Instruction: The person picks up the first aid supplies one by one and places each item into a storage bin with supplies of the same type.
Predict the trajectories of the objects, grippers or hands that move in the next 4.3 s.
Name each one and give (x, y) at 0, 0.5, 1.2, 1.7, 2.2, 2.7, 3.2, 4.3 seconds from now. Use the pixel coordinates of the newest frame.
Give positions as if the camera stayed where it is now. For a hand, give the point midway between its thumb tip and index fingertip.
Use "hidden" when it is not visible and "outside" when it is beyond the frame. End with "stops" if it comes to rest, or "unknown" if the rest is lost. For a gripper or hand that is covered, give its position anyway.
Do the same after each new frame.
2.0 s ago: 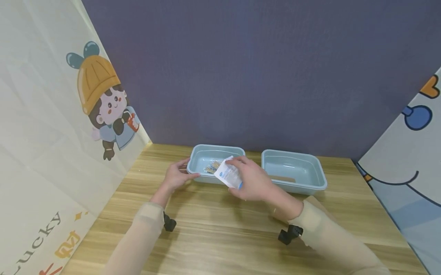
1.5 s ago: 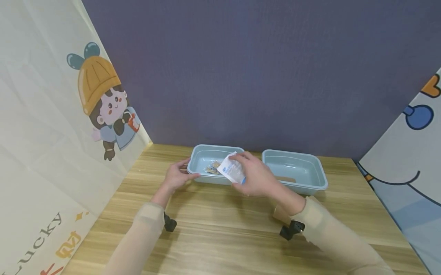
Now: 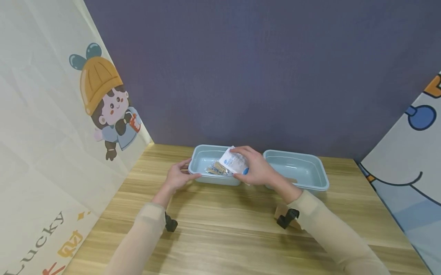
white and blue packet: (234, 162) (232, 161) (227, 161) (224, 160) (219, 159) (216, 161) (213, 166) (213, 167)
right hand: (233, 164) (231, 162) (226, 161) (223, 160) (218, 160) (215, 162) (214, 163) (256, 154)

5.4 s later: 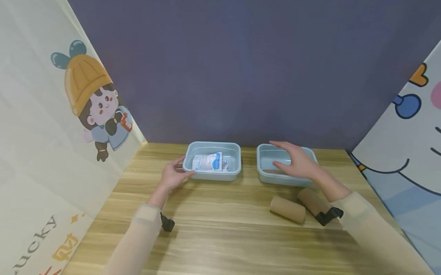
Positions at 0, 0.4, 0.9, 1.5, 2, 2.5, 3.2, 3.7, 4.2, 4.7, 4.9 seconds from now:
left hand: (191, 165) (191, 164) (191, 164) (191, 164) (191, 164) (191, 164) (185, 162) (205, 158) (230, 166) (254, 175) (262, 178)
right hand: (274, 153) (287, 153) (300, 157) (311, 164) (312, 170) stops

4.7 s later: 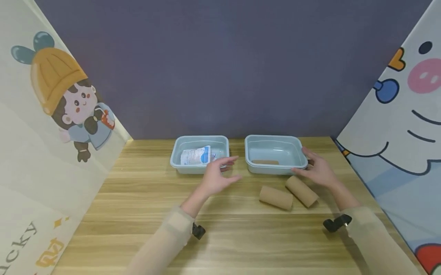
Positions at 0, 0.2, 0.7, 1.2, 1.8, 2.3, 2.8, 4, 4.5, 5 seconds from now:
brown bandage roll: (276, 198) (276, 198) (276, 198) (276, 198) (276, 199) (277, 198) (276, 200) (273, 152) stops
left hand: (242, 168) (250, 170) (261, 178) (273, 187) (275, 193) (277, 195) (277, 199) (274, 152) stops

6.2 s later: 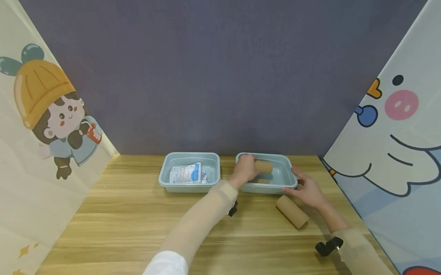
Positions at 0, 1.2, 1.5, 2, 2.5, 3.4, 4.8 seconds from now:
brown bandage roll: (260, 167) (251, 174) stops
brown bandage roll: (292, 212) (292, 212) (292, 212) (292, 212) (296, 217) (297, 216) (285, 203)
left hand: (261, 166) (294, 196) (303, 215) (310, 221) (309, 226) (306, 221) (292, 207)

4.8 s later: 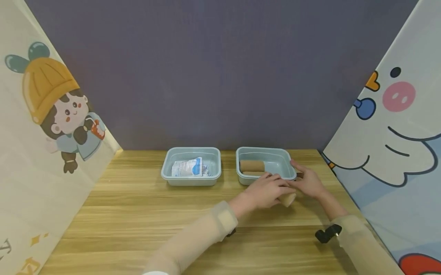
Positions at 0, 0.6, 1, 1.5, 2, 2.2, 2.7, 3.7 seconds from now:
brown bandage roll: (284, 196) (280, 181) (276, 172) (277, 167) (278, 165) (278, 165) (280, 167) (273, 167)
left hand: (291, 199) (288, 184) (282, 175) (284, 170) (284, 168) (286, 168) (287, 169) (274, 163)

